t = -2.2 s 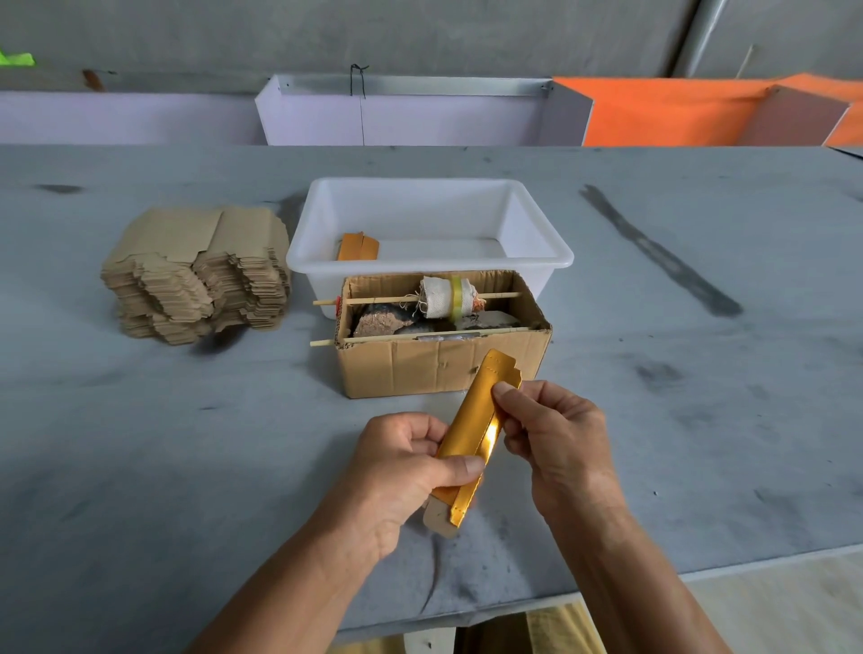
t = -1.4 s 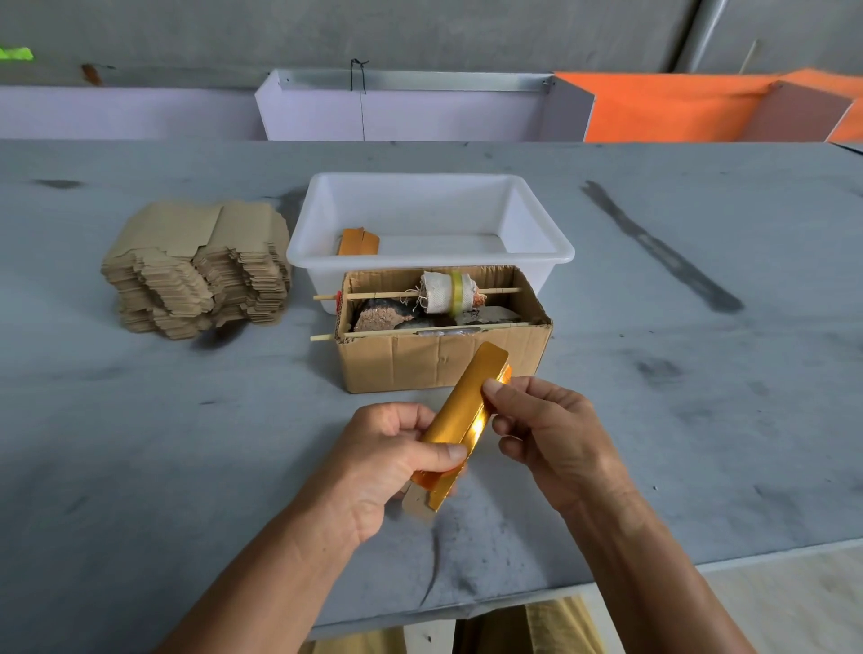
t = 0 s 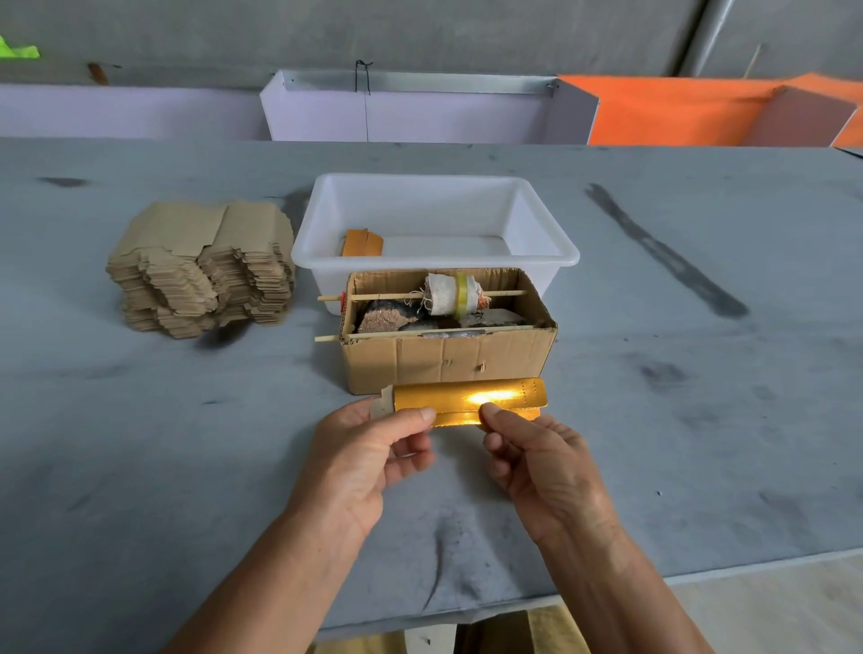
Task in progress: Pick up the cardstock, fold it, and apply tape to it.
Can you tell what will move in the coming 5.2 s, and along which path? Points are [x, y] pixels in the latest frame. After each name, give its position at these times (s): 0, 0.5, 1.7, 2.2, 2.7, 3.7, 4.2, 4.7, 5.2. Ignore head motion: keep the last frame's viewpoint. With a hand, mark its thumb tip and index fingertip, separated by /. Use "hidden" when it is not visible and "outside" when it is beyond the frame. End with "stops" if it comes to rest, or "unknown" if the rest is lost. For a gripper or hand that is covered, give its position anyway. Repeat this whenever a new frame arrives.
gold foil cardstock: [465, 402] [461, 403] [439, 408] [441, 408] [438, 409] [446, 409] [451, 397] [453, 378] [455, 379]
left hand: [434, 416]/[422, 410] [427, 414]/[421, 406] [415, 415]/[405, 400] [416, 414]/[403, 395] [414, 417]/[400, 402] [424, 417]/[406, 396] [429, 403]/[418, 384] [435, 381]/[422, 363] [437, 383]/[423, 365]
right hand: [473, 409]/[493, 414] [472, 410]/[487, 422] [491, 296]/[484, 302] [455, 319]/[481, 305] [467, 314]/[480, 300] [455, 312]/[476, 299] [473, 310]/[474, 306] [475, 315]/[475, 306] [493, 330]/[489, 313]

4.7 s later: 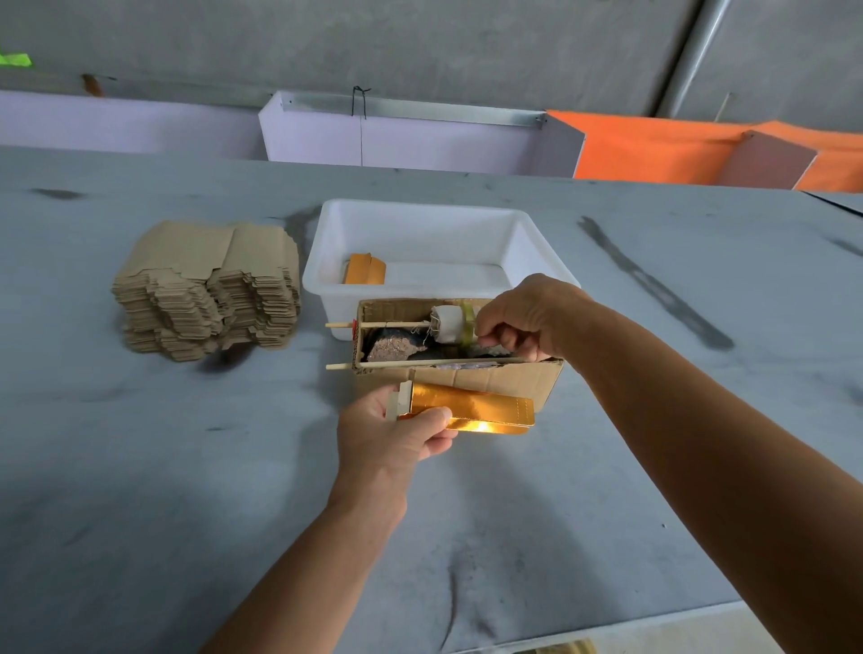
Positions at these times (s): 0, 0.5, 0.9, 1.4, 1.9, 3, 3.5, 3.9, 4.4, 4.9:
right hand: [485, 346]/[487, 337] [503, 362]/[500, 345] [494, 349]/[497, 343] [492, 359]/[499, 354] [483, 382]/[484, 399] [518, 342]/[515, 352] [515, 324]/[511, 325] [507, 348]/[508, 361] [493, 371]/[491, 384] [490, 372]/[489, 390]

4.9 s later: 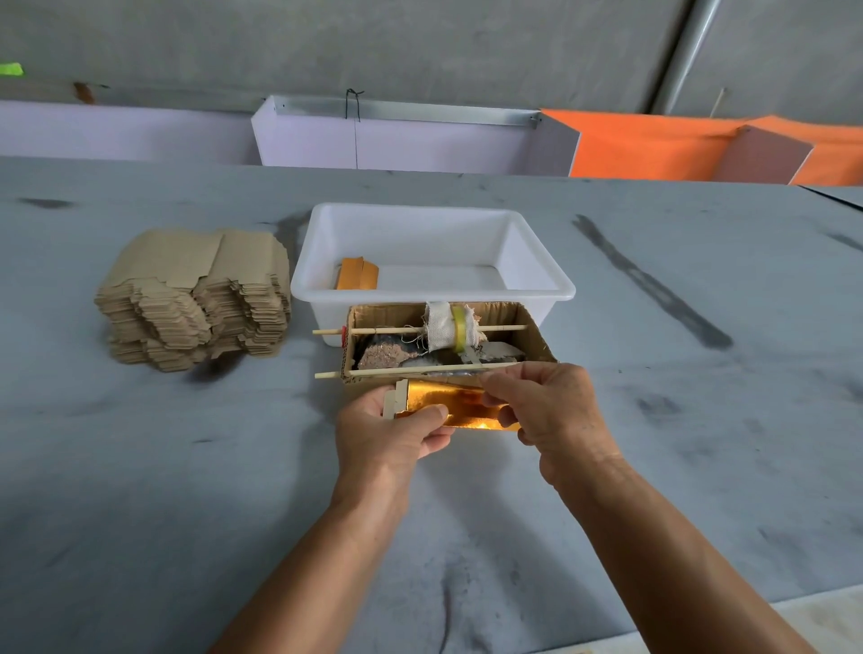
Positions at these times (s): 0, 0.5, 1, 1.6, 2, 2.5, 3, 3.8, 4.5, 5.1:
gold foil cardstock: [461, 405] [460, 404] [461, 405] [460, 404] [458, 405] [455, 409] [456, 411] [459, 450] stops
left hand: [446, 410]/[429, 389] [445, 409]/[431, 390] [446, 411]/[431, 392] [445, 411]/[427, 388] [447, 411]/[430, 385] [446, 416]/[434, 391] [442, 418]/[425, 389] [431, 450]/[406, 423] [497, 286]/[492, 291] [516, 322]/[507, 319]
right hand: [483, 377]/[482, 396] [476, 382]/[477, 390] [477, 385]/[480, 392] [482, 381]/[473, 403] [474, 377]/[465, 391] [471, 383]/[465, 396] [473, 381]/[462, 385] [491, 374]/[484, 390] [489, 380]/[480, 390] [505, 386]/[502, 377]

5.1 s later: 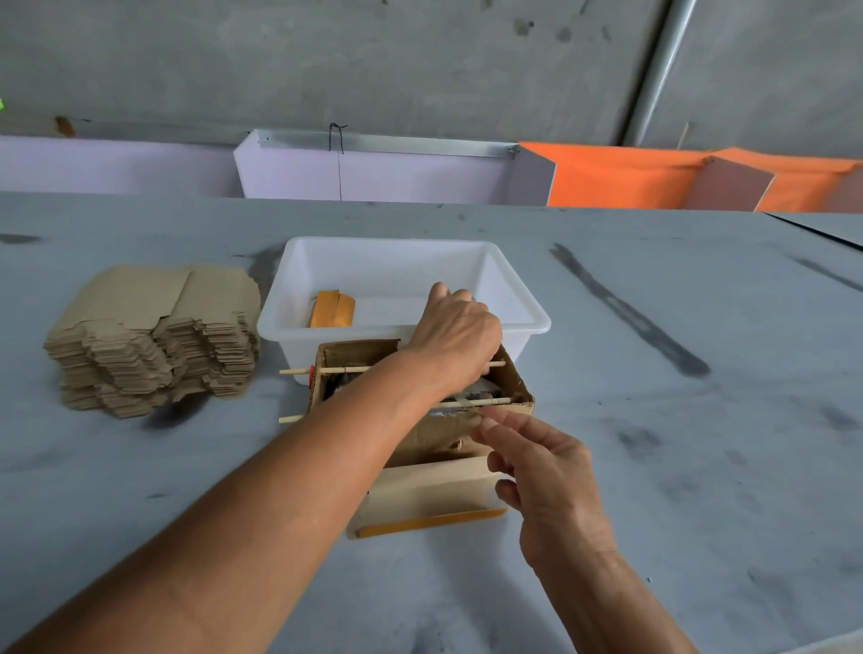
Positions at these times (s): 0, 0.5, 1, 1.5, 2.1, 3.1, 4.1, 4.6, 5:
left hand: [491, 357]/[481, 354] [479, 338]/[479, 348] [486, 341]/[489, 346] [492, 344]/[485, 344] [382, 347]/[382, 351] [390, 362]/[388, 357] [429, 364]/[423, 338] stops
right hand: [479, 427]/[474, 418] [531, 374]/[528, 371] [517, 378]/[506, 385] [515, 376]/[502, 384] [521, 384]/[522, 413] [485, 383]/[492, 419] [470, 401]/[483, 419] [467, 418]/[481, 434] [467, 436]/[474, 454]

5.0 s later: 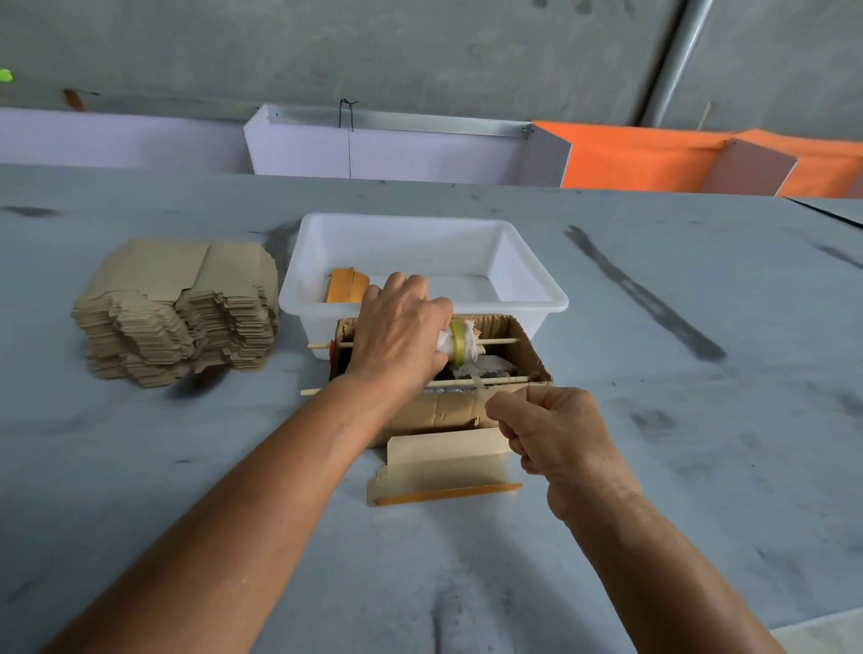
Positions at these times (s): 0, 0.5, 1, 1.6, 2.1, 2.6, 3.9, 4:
gold foil cardstock: [446, 467] [446, 467] [446, 467] [446, 459] [442, 461] [442, 462] [461, 468] [464, 471]
left hand: [442, 337]/[441, 317] [419, 374]/[410, 370] [419, 467]/[375, 440] [415, 497]/[406, 501] [421, 497]/[406, 502] [420, 495]/[408, 501] [420, 502]/[420, 430] [423, 505]/[432, 454]
right hand: [486, 411]/[493, 428] [484, 412]/[491, 427] [481, 410]/[486, 433] [499, 427]/[494, 429] [480, 430]/[473, 428] [467, 430]/[458, 436] [495, 493]/[505, 454] [501, 494]/[507, 464]

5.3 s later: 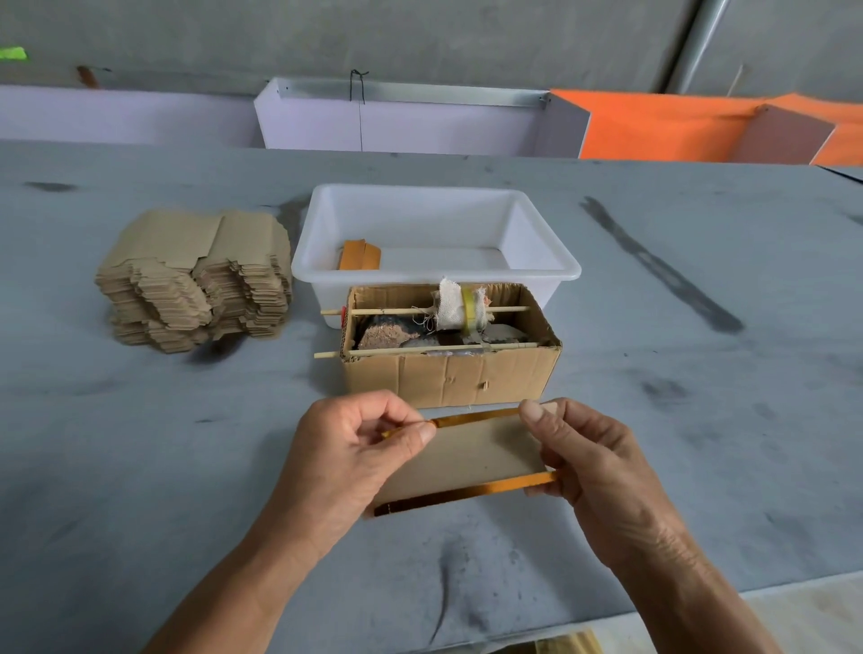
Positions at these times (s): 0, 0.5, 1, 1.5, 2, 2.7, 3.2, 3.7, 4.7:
gold foil cardstock: [467, 460] [470, 474] [455, 456] [454, 468] [469, 455] [488, 457] [498, 473] [495, 474] [490, 454]
left hand: [441, 430]/[436, 431] [443, 441]/[452, 437] [425, 434]/[430, 428] [441, 452]/[447, 447] [448, 458]/[454, 444] [463, 479]/[485, 450] [475, 513]/[490, 468] [500, 499]/[500, 476] [492, 504]/[494, 457]
right hand: [516, 417]/[528, 445] [514, 437]/[515, 434] [499, 487]/[489, 468] [492, 464]/[489, 453] [519, 459]/[517, 427] [527, 449]/[542, 399] [533, 443]/[552, 427] [529, 434]/[546, 425] [516, 430]/[508, 440]

